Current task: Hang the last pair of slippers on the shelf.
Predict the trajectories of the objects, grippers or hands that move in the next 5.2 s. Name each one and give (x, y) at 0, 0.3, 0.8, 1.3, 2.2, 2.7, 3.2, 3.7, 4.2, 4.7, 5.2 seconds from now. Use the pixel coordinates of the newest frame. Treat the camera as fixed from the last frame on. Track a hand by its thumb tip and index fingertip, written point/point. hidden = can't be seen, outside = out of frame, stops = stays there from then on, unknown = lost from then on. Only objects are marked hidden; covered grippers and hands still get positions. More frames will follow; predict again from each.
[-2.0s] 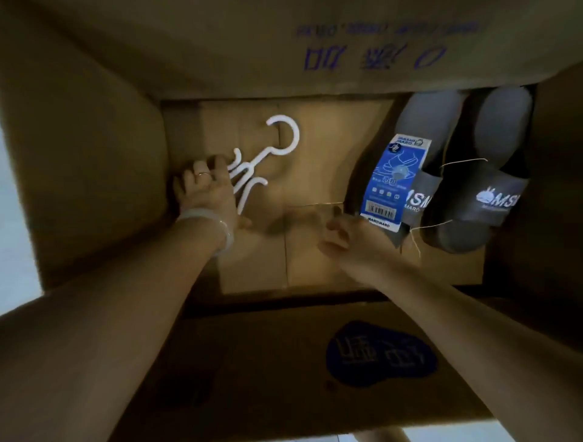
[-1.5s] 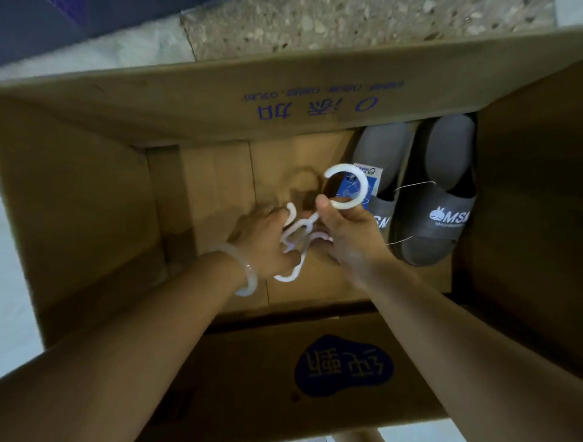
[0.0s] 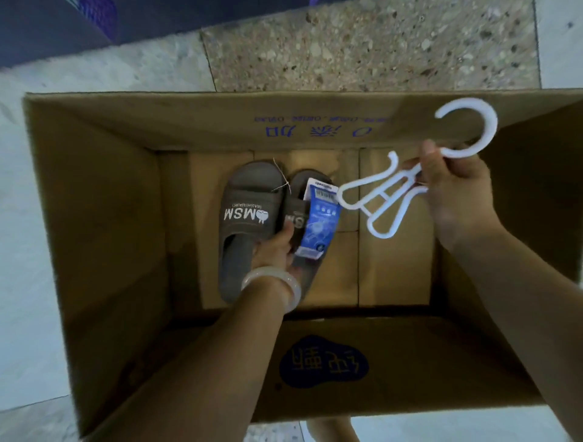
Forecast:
white plastic slipper hanger: (404, 179) (320, 248) (275, 252) (277, 226) (268, 247) (274, 230) (273, 231) (304, 239) hidden hidden hidden
gray-brown MSM slipper pair: (276, 232) (277, 230) (279, 230) (275, 237) (278, 239) (275, 245) (268, 242) (286, 257) hidden hidden hidden
left hand: (298, 220)/(301, 234) (242, 247)/(247, 249) (268, 276)/(245, 199) (265, 161)/(260, 168) (291, 207)/(283, 186) (289, 169)/(287, 172) (262, 177)/(259, 184) (279, 257)/(283, 224) unknown
right hand: (423, 144)/(403, 159) (316, 216)/(315, 226) (258, 221)/(262, 225) (278, 195)/(278, 200) (299, 238)/(299, 184) (297, 261)/(289, 204) (283, 175)/(283, 183) (307, 162)/(315, 182) unknown

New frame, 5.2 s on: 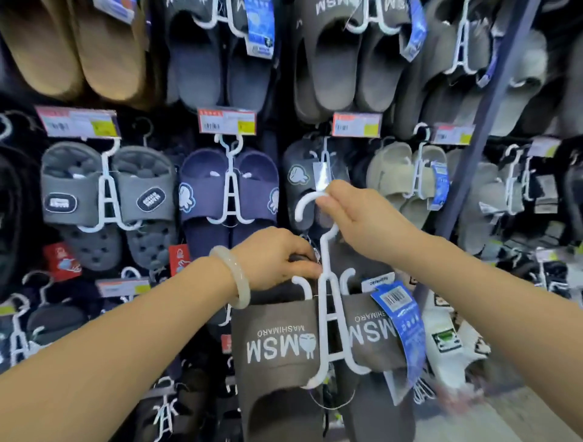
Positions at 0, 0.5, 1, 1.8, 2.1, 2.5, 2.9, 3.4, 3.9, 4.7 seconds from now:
white plastic slipper hanger: (328, 284) (333, 188) (240, 122) (292, 104) (364, 79) (386, 56) (391, 18) outside outside outside
gray-brown MSM slipper pair: (323, 346) (332, 234) (225, 160) (276, 132) (350, 115) (364, 101) (369, 78) (376, 46) (370, 47) (368, 28)
left hand: (322, 268)/(315, 266) (327, 109)/(344, 108) (219, 26)/(217, 52) (278, 19)/(276, 42) outside/(343, 22) (332, 14)/(326, 57) outside/(333, 13) outside outside (366, 78)/outside
right hand: (316, 192)/(333, 211) (332, 76)/(345, 99) (228, 11)/(235, 43) (291, 32)/(300, 62) (370, 3)/(377, 27) outside/(389, 16) outside outside outside (367, 70)/outside

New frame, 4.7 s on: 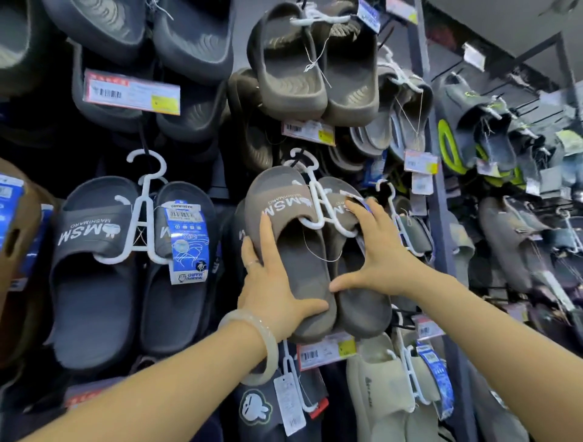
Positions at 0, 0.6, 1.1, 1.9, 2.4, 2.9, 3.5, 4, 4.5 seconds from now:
dark blue-gray MSM slipper pair: (135, 272) (135, 272) (131, 265) (117, 257) (114, 262) (111, 266) (115, 266) (121, 264) (119, 263)
left hand: (331, 301)/(263, 208) (322, 302)/(246, 210) (116, 225)/(101, 247) (86, 194)/(121, 208) (70, 210)/(121, 223) (59, 231)/(91, 250) (76, 233)/(103, 251) (86, 229)/(105, 252) (127, 263)/(117, 257)
right hand: (328, 287)/(343, 199) (328, 270)/(338, 192) (131, 266)/(159, 243) (166, 213)/(136, 232) (164, 222)/(137, 241) (150, 248)/(131, 262) (154, 261)/(136, 274) (147, 264)/(131, 277) (131, 285)/(131, 300)

